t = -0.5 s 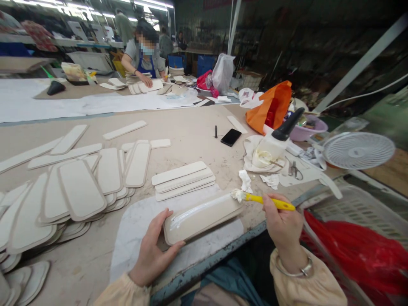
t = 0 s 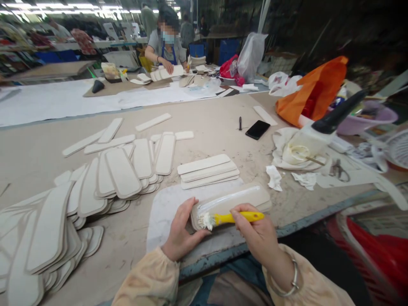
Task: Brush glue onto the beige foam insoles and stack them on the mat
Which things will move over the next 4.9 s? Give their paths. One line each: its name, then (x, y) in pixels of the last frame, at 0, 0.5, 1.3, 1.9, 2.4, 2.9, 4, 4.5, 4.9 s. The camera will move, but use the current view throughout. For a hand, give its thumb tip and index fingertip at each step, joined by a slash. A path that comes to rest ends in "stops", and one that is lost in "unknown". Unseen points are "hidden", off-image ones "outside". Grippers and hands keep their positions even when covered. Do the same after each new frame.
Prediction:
yellow glue brush: (229, 218) (273, 203) (293, 197) (341, 190) (323, 184) (347, 196) (273, 147) (259, 133) (298, 155)
white foam strip: (203, 164) (203, 164) (203, 164) (203, 164) (202, 159) (201, 154) (229, 140) (234, 126) (221, 174)
white foam strip: hidden hidden hidden hidden hidden (195, 162) (195, 168) (202, 176) (202, 176)
left hand: (208, 231)/(195, 199) (205, 227)/(197, 201) (202, 225)/(196, 200) (184, 185)/(184, 177) unknown
right hand: (236, 213)/(233, 217) (280, 197)/(278, 204) (305, 194)/(298, 198) (363, 191)/(353, 199) (357, 187)/(329, 185) (345, 191)/(328, 188) (253, 165)/(263, 146) (240, 139)/(254, 131) (318, 157)/(307, 160)

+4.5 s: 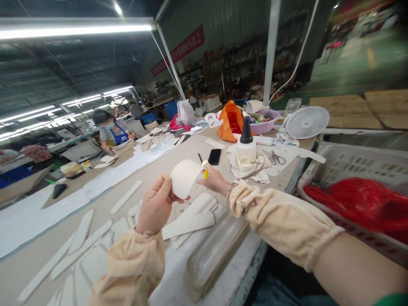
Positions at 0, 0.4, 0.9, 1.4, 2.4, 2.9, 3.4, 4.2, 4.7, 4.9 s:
yellow glue brush: (205, 171) (233, 175) (240, 190) (245, 192) (237, 205) (227, 226) (239, 215) (250, 201) (263, 187) (265, 188)
beige foam insole: (218, 249) (218, 249) (218, 249) (218, 249) (218, 249) (218, 249) (218, 249) (220, 240) (269, 252) (262, 245)
white foam strip: (186, 177) (194, 218) (208, 226) (220, 228) (215, 239) (218, 238) (220, 239) (226, 234) (278, 247) (277, 241)
left hand: (173, 179)/(176, 185) (183, 229)/(184, 242) (189, 236)/(193, 247) (193, 240)/(194, 252) (195, 275)/(188, 262) (197, 273)/(186, 260) (198, 272)/(186, 261) (201, 270)/(186, 264) unknown
right hand: (195, 182)/(202, 171) (241, 172)/(240, 174) (237, 193)/(240, 189) (237, 203)/(242, 194) (232, 217)/(237, 208) (225, 241)/(223, 234) (234, 228)/(237, 222) (242, 210)/(248, 205) (257, 195)/(262, 191) (256, 196)/(262, 192)

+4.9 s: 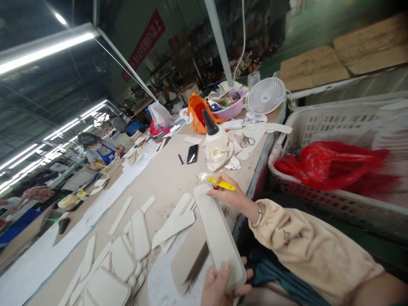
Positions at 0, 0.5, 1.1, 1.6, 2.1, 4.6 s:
yellow glue brush: (218, 182) (224, 178) (226, 180) (224, 180) (221, 185) hidden
beige foam insole: (219, 236) (225, 232) (224, 228) (228, 231) (225, 238) (154, 209)
white foam strip: (219, 234) (221, 230) (221, 225) (226, 229) (225, 235) (154, 208)
left hand: (230, 261)/(235, 257) (236, 258)/(238, 254) (229, 260)/(239, 251) (236, 265)/(237, 254) (231, 274)/(236, 266) unknown
right hand: (209, 193)/(217, 186) (215, 189)/(223, 183) (217, 188)/(225, 181) (214, 190)/(224, 182) (211, 195)/(219, 187) unknown

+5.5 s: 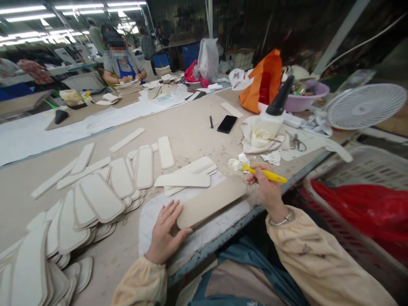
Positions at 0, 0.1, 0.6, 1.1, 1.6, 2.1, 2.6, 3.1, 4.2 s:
yellow glue brush: (258, 172) (259, 173) (248, 173) (253, 171) (252, 177) (275, 166) (256, 179) (252, 178) (267, 172)
beige foam insole: (211, 201) (211, 201) (211, 201) (214, 203) (209, 204) (212, 189) (217, 202) (219, 198) hidden
stack of beige foam insoles: (212, 210) (212, 210) (212, 210) (212, 210) (212, 210) (212, 210) (212, 210) (221, 204) (205, 196)
left hand: (188, 227)/(183, 206) (187, 228)/(185, 207) (185, 227)/(186, 210) (186, 227)/(189, 212) (176, 220)/(182, 214) (168, 196)/(169, 200) (186, 225)/(188, 225) (204, 226)/(202, 194) (186, 194)/(200, 201)
right hand: (258, 169)/(252, 168) (257, 169)/(252, 168) (243, 178)/(241, 176) (249, 181)/(248, 175) (245, 184)/(247, 183) (259, 167)/(270, 165) (253, 183)/(254, 183) (250, 184)/(248, 183) (260, 179)/(263, 173)

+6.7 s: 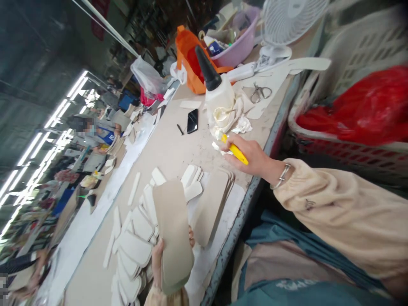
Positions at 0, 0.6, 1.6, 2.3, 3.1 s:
yellow glue brush: (232, 148) (213, 168) (210, 172) (218, 183) (210, 169)
stack of beige foam insoles: (173, 234) (211, 239) (201, 229) (222, 218) (200, 230)
left hand: (162, 240)/(181, 226) (197, 238)/(228, 240) (179, 257)/(188, 232) (233, 279)/(232, 219) (188, 250)/(196, 224)
right hand: (227, 157)/(226, 150) (209, 188)/(214, 168) (206, 187)/(214, 172) (211, 201)/(217, 180) (204, 182)/(213, 170)

